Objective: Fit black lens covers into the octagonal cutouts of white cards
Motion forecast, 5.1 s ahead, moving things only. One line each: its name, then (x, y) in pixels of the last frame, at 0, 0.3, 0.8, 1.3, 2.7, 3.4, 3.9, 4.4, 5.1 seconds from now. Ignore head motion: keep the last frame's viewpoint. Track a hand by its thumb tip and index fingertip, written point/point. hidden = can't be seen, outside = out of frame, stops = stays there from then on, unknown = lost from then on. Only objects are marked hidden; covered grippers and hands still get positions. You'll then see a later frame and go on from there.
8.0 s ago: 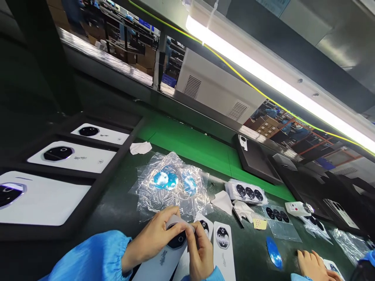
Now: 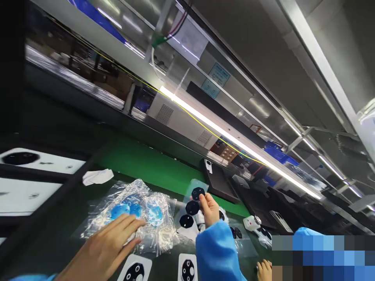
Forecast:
clear plastic sheet of black lens covers: (193, 208) (166, 219) (165, 223) (153, 230) (161, 198) (163, 215) (161, 217) stops
left hand: (138, 237)/(143, 227) (164, 199)/(173, 197) (161, 198)/(165, 205) (167, 190)/(166, 200) (155, 183)/(153, 181) (157, 184)/(156, 188) (159, 187)/(158, 189) (160, 187)/(158, 190) (157, 189)/(154, 190)
right hand: (200, 193)/(194, 194) (171, 206)/(166, 210) (166, 211)/(158, 212) (170, 199)/(164, 196) (179, 191)/(183, 193) unknown

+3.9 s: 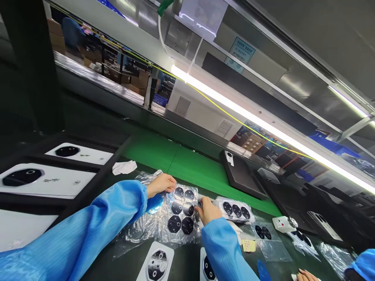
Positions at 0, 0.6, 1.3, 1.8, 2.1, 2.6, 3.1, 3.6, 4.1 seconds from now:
left hand: (178, 179)/(177, 182) (180, 180)/(178, 183) (177, 182)/(174, 182) (173, 184)/(170, 182) (176, 185)/(174, 182) (190, 196)/(193, 192) (190, 194)/(194, 187) (173, 200)/(183, 184) (172, 201)/(181, 185)
right hand: (194, 207)/(196, 206) (175, 181)/(174, 180) (178, 189)/(178, 188) (185, 207)/(187, 207) (190, 212)/(191, 214) (189, 215)/(190, 219) (183, 230)/(182, 232) (178, 192)/(182, 189) (177, 197)/(178, 187)

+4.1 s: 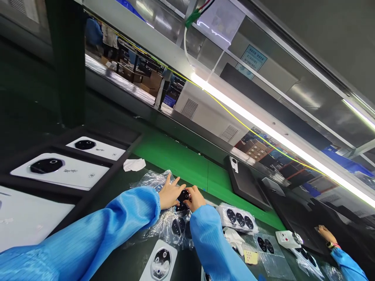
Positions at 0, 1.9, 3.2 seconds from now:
white card with octagonal cutout: (157, 271) outside outside
black octagonal lens cover: (184, 196) outside hidden
left hand: (177, 203)/(187, 188) (169, 277)/(165, 271) outside
right hand: (182, 199)/(183, 190) outside unknown

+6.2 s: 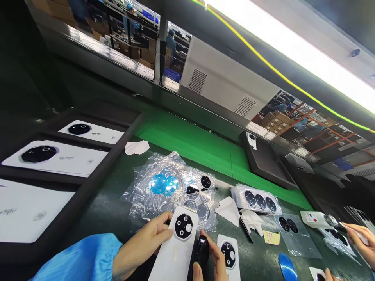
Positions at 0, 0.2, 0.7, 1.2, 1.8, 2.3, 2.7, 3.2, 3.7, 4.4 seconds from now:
white card with octagonal cutout: (175, 251) (174, 251) (173, 253) (174, 252) (173, 264) (172, 272) stops
black octagonal lens cover: (202, 251) (201, 251) (201, 250) (200, 250) (192, 251) (187, 249) stops
left hand: (184, 226)/(181, 226) (184, 226)/(182, 226) (184, 226)/(182, 227) (180, 230)/(182, 219) (184, 239)/(184, 237) (186, 247)/(185, 244) (185, 247)/(183, 245) (185, 246)/(184, 243) (187, 245)/(185, 244) (184, 234)/(184, 242)
right hand: (340, 220)/(338, 227) (344, 223)/(335, 222) (346, 223)/(337, 224) (346, 225)/(339, 225) (218, 255)/(221, 234) (188, 260)/(192, 234) (186, 260)/(191, 234) (186, 260)/(190, 234) (186, 257)/(189, 234) (184, 254)/(188, 234)

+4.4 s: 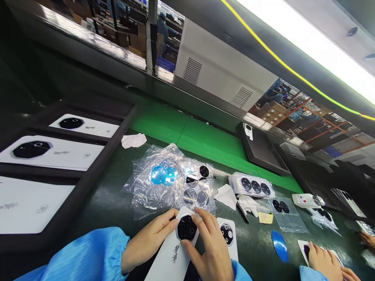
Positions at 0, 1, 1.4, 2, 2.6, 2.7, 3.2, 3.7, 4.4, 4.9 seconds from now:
white card with octagonal cutout: (174, 249) (167, 249) (166, 250) (166, 247) (166, 253) (165, 253) (167, 254) (169, 257) (163, 249) (156, 252)
black octagonal lens cover: (187, 229) (181, 228) (181, 228) (181, 225) (182, 228) (182, 228) (182, 230) (182, 237) (172, 224) (168, 229)
left hand: (185, 217)/(186, 224) (183, 218)/(178, 226) (182, 215)/(177, 226) (182, 211)/(175, 225) (190, 239)/(189, 226) (190, 239)/(188, 227) (189, 236)/(190, 222) (189, 230)/(184, 231) (184, 211)/(178, 212) (183, 210)/(178, 214)
right hand: (186, 234)/(189, 217) (177, 237)/(184, 217) (177, 246)/(187, 217) (198, 229)/(196, 215) (198, 236)/(191, 223) (197, 235)/(191, 223) (193, 233)/(187, 231) (193, 234)/(184, 235) (188, 230)/(175, 225) (180, 236)/(172, 220)

